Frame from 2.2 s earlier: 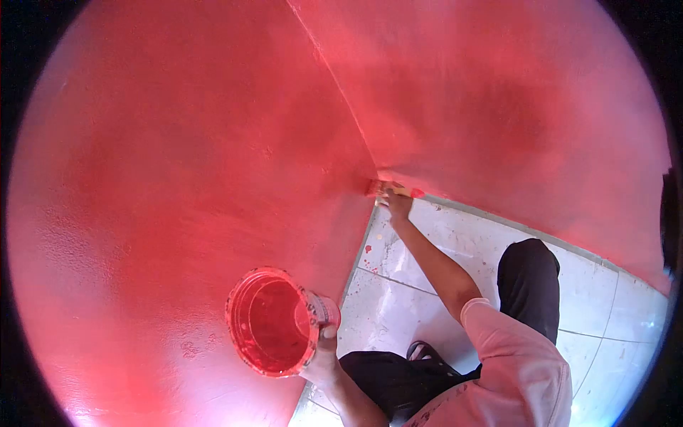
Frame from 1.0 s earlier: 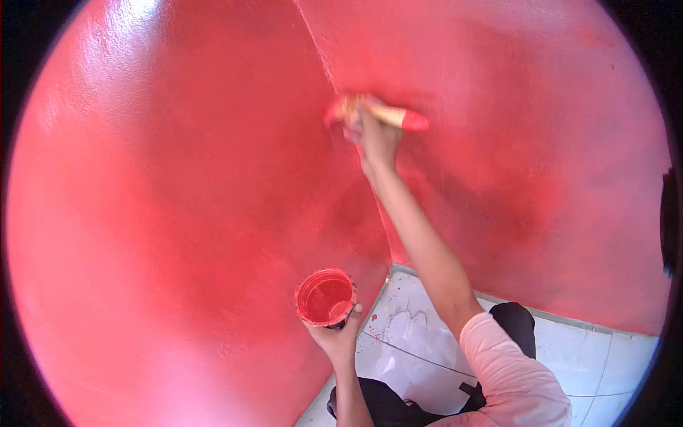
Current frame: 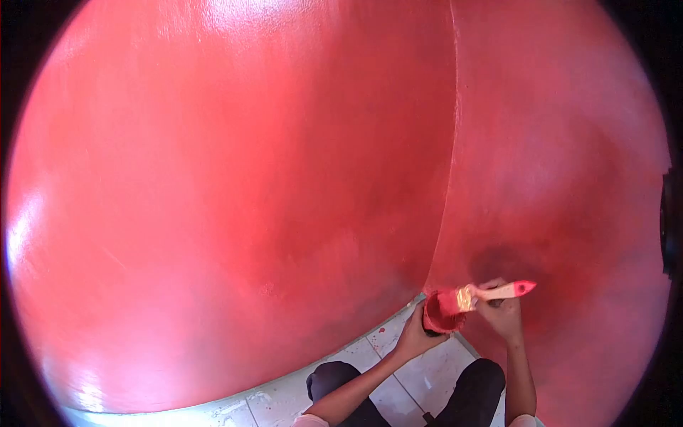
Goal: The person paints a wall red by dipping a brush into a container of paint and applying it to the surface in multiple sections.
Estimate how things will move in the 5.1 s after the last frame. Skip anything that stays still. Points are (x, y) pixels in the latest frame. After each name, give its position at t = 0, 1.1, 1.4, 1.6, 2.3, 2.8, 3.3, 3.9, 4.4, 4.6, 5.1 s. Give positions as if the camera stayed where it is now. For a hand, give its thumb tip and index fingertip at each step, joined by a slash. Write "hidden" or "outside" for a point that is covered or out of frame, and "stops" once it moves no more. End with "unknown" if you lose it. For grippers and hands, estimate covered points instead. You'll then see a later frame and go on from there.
red paint container: (443, 314) (448, 312) (433, 302) (434, 303) (430, 304) (429, 305) (431, 301) (479, 313) (471, 315) (451, 305) (435, 308)
paintbrush with wooden handle: (482, 296) (483, 293) (472, 287) (471, 284) (465, 288) (467, 286) (542, 88) (503, 58) (497, 110) (482, 121) (517, 69)
left hand: (449, 334)/(431, 299) (461, 325)/(439, 297) (448, 317)/(423, 290) (448, 318)/(422, 292) (448, 317)/(421, 301) (447, 318)/(418, 302) (453, 312)/(421, 294) (483, 333)/(468, 299) (476, 331)/(462, 303) (461, 321)/(441, 297) (449, 322)/(424, 300)
right hand: (474, 299)/(478, 292) (478, 295)/(478, 290) (475, 283)/(476, 276) (476, 283)/(473, 279) (473, 286)/(464, 284) (474, 285)/(466, 281) (527, 95)/(527, 79) (475, 75)/(470, 65) (480, 122)/(473, 113) (473, 125)/(467, 115) (493, 81)/(485, 73)

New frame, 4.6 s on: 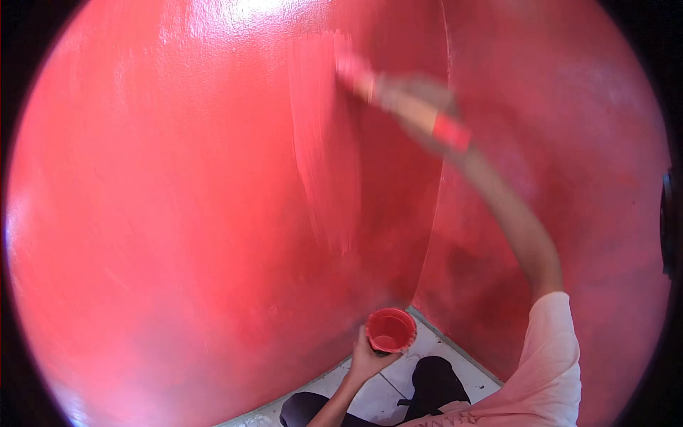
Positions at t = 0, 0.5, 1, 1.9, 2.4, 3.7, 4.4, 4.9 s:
red paint container: (391, 331) (371, 334) (370, 334) (369, 333) (370, 334) stops
paintbrush with wooden handle: (401, 102) (440, 26) (434, 66) (420, 155) (427, 33) (350, 263) (323, 295) (227, 86)
left hand: (403, 350)/(379, 321) (387, 351)/(358, 324) (386, 351)/(358, 324) (382, 353)/(359, 324) (382, 352)/(357, 323) (383, 356)/(357, 321) stops
right hand: (391, 109)/(376, 96) (406, 47)/(394, 39) (414, 83)/(402, 72) (406, 156)/(394, 143) (402, 53)/(385, 40) (344, 253)/(326, 253) (321, 280)/(300, 284) (218, 101)/(199, 95)

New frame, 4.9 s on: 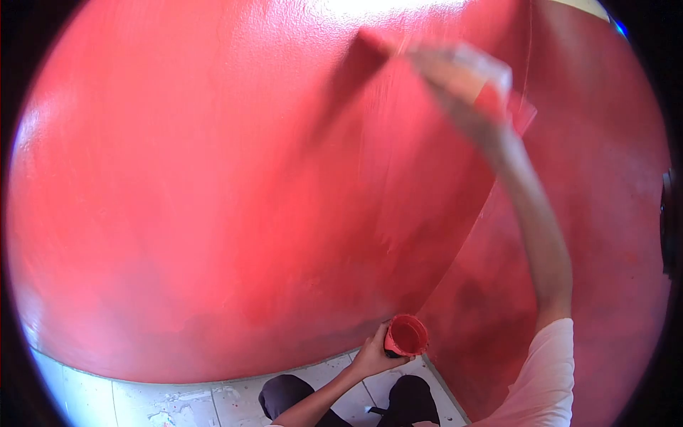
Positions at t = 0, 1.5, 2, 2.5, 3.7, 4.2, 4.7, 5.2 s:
paintbrush with wooden handle: (444, 75) (344, 240) (391, 77) (308, 99) (284, 320) (263, 325) outside (318, 90)
right hand: (422, 78)/(416, 64) (346, 223)/(329, 220) (331, 158)/(315, 152) (281, 145)/(268, 129) (286, 301)/(263, 300) (273, 308)/(253, 311) outside (276, 126)/(254, 115)

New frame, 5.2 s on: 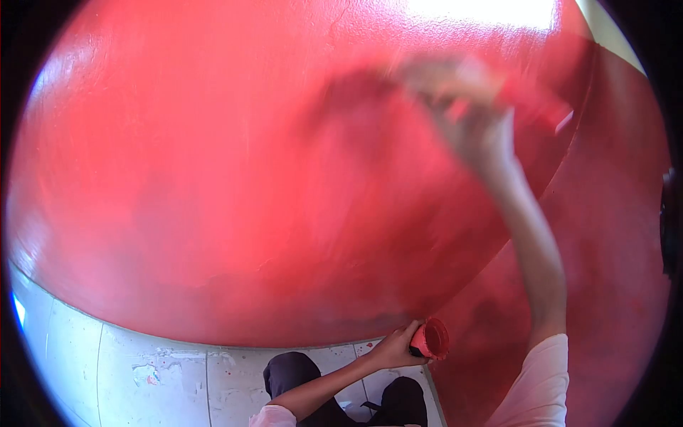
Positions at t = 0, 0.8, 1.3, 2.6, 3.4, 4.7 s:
red paint container: (430, 339) (428, 339) (427, 338) (422, 344) (439, 340) (429, 356)
paintbrush with wooden handle: (464, 88) (549, 29) (452, 166) (412, 297) (433, 285) (476, 227)
left hand: (429, 361)/(425, 322) (428, 361)/(424, 323) (427, 361)/(422, 322) (425, 361)/(423, 323) (438, 355)/(438, 331) (422, 374)/(433, 344)
right hand: (409, 104)/(399, 86) (474, 29)/(474, 21) (423, 174)/(410, 167) (411, 288)/(401, 281) (435, 279)/(427, 270) (464, 224)/(458, 217)

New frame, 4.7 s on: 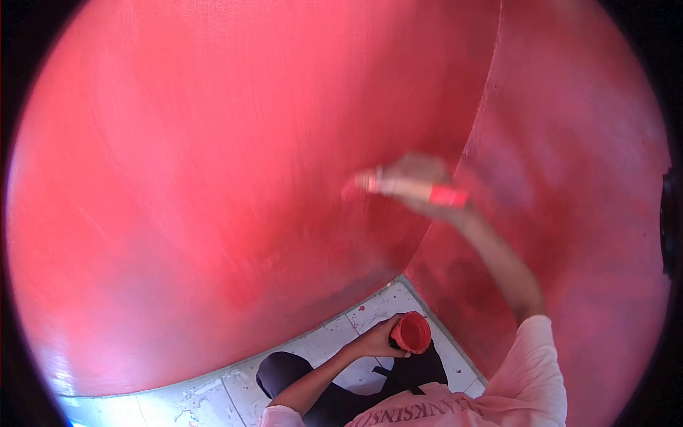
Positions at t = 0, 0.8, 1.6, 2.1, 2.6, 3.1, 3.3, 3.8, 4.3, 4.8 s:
red paint container: (410, 333) (402, 337) (375, 322) (347, 320) (349, 320) (350, 319) (350, 320) (394, 330) (390, 341) (403, 324)
paintbrush with wooden handle: (403, 189) (394, 278) (498, 49) (432, 255) (429, 269) (426, 279) (430, 295) (440, 314) (417, 345) (430, 324)
left hand: (407, 356)/(411, 317) (397, 361)/(402, 321) (381, 343)/(371, 312) (362, 336)/(349, 312) unknown
right hand: (385, 191)/(370, 185) (394, 282)/(383, 273) (485, 47)/(485, 35) (430, 250)/(422, 246) unknown

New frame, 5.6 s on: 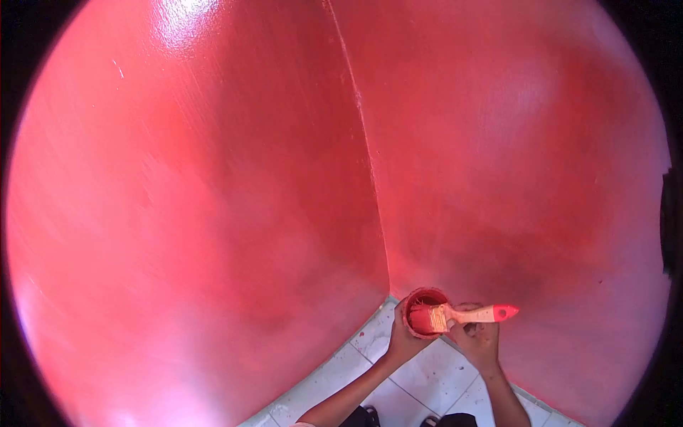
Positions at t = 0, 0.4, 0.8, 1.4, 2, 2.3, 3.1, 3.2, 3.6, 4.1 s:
red paint container: (426, 313) (405, 327) (405, 332) (383, 382) outside hidden (195, 419) (208, 416) (249, 422) (252, 409)
paintbrush with wooden handle: (459, 316) (439, 321) (440, 320) (431, 347) outside outside (189, 352) (183, 316) (216, 337) (96, 289)
left hand: (442, 332)/(414, 297) (420, 346)/(391, 311) (419, 349)/(392, 313) (420, 386)/(352, 370) outside unknown
right hand: (445, 327)/(448, 315) (431, 324)/(439, 315) (431, 323)/(437, 314) (427, 352)/(427, 333) outside outside (189, 354)/(192, 346) (180, 319)/(186, 305) (221, 336)/(208, 339) (104, 292)/(92, 299)

